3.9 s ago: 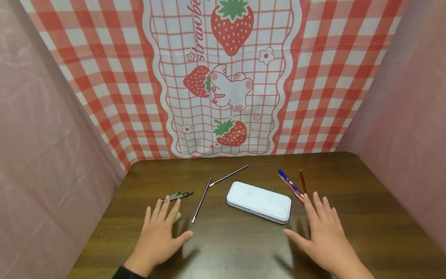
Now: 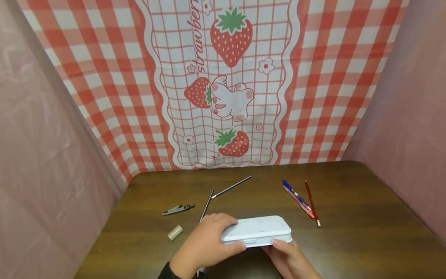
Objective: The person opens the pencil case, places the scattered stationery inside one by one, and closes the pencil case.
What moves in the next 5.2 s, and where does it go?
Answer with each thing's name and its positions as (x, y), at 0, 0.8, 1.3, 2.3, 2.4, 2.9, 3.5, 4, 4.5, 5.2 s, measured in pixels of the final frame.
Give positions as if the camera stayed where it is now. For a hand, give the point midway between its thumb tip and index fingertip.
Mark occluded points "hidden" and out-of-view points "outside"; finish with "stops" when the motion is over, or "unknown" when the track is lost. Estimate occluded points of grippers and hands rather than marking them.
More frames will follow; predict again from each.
white pencil case: (254, 231) (251, 233) (244, 237) (246, 236) (245, 236) (248, 233) (251, 230) (251, 230) (248, 233) (241, 238)
left hand: (246, 232) (250, 239) (260, 241) (258, 237) (258, 236) (247, 232) (237, 223) (236, 221) (234, 218) (222, 214)
right hand: (271, 231) (271, 231) (270, 233) (268, 232) (268, 233) (270, 231) (274, 228) (274, 228) (274, 227) (269, 242)

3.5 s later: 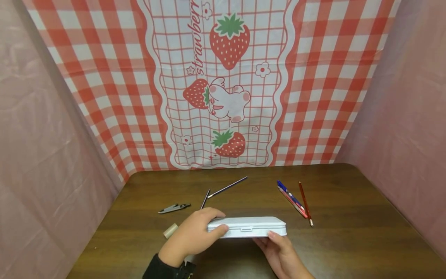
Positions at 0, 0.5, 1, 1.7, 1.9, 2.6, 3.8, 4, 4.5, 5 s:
white pencil case: (245, 227) (245, 227) (243, 230) (236, 235) stops
left hand: (232, 221) (231, 218) (229, 216) (218, 212) (215, 209) (205, 205) (212, 219) (211, 223) (210, 219) (192, 209)
right hand: (268, 225) (268, 225) (268, 225) (263, 239) (262, 241) (263, 245) (264, 241) stops

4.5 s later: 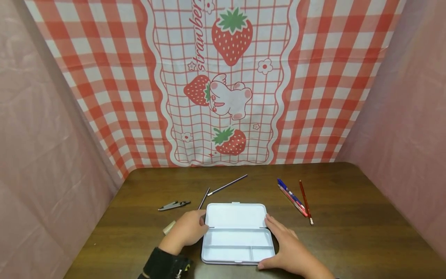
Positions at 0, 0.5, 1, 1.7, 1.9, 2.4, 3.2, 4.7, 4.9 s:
beige eraser: (169, 228) (169, 228) (169, 228) (169, 228) (169, 228) (174, 225) (196, 220) (266, 239) (269, 243)
left hand: (211, 217) (192, 207) (187, 217) (181, 227) (180, 230) (176, 227) (198, 221) (267, 236) (269, 240)

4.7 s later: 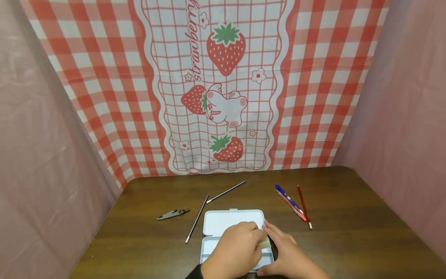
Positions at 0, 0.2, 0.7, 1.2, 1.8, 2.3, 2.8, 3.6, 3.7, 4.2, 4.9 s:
beige eraser: (263, 243) (266, 247) (267, 250) (269, 254) (268, 258) hidden hidden (262, 259) stops
left hand: (265, 240) (268, 245) (268, 253) (272, 256) (272, 261) (269, 263) (269, 262) (260, 246) (256, 243) (221, 233) (189, 223)

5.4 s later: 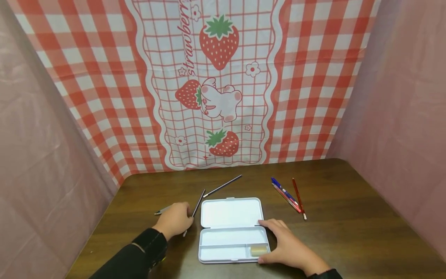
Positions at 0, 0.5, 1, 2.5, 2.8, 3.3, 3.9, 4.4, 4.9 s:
dark striped pencil: (195, 210) (193, 212) (193, 206) (235, 236) (235, 239) (234, 242) stops
left hand: (195, 217) (192, 220) (191, 214) (226, 237) (224, 240) (221, 241) (217, 233) (192, 210) (176, 198)

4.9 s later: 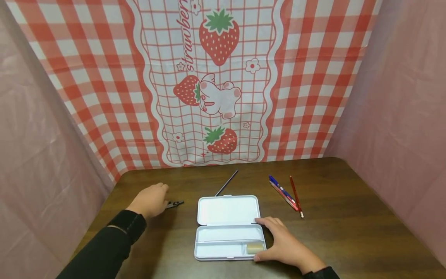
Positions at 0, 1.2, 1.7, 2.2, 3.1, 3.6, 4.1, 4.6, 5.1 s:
gray drawing compass: (171, 205) (169, 206) (170, 207) (177, 207) (212, 228) (223, 243) (226, 245) (225, 246) (222, 250)
left hand: (173, 195) (171, 207) (172, 208) (179, 207) (213, 228) (224, 241) (227, 244) (226, 245) (223, 246)

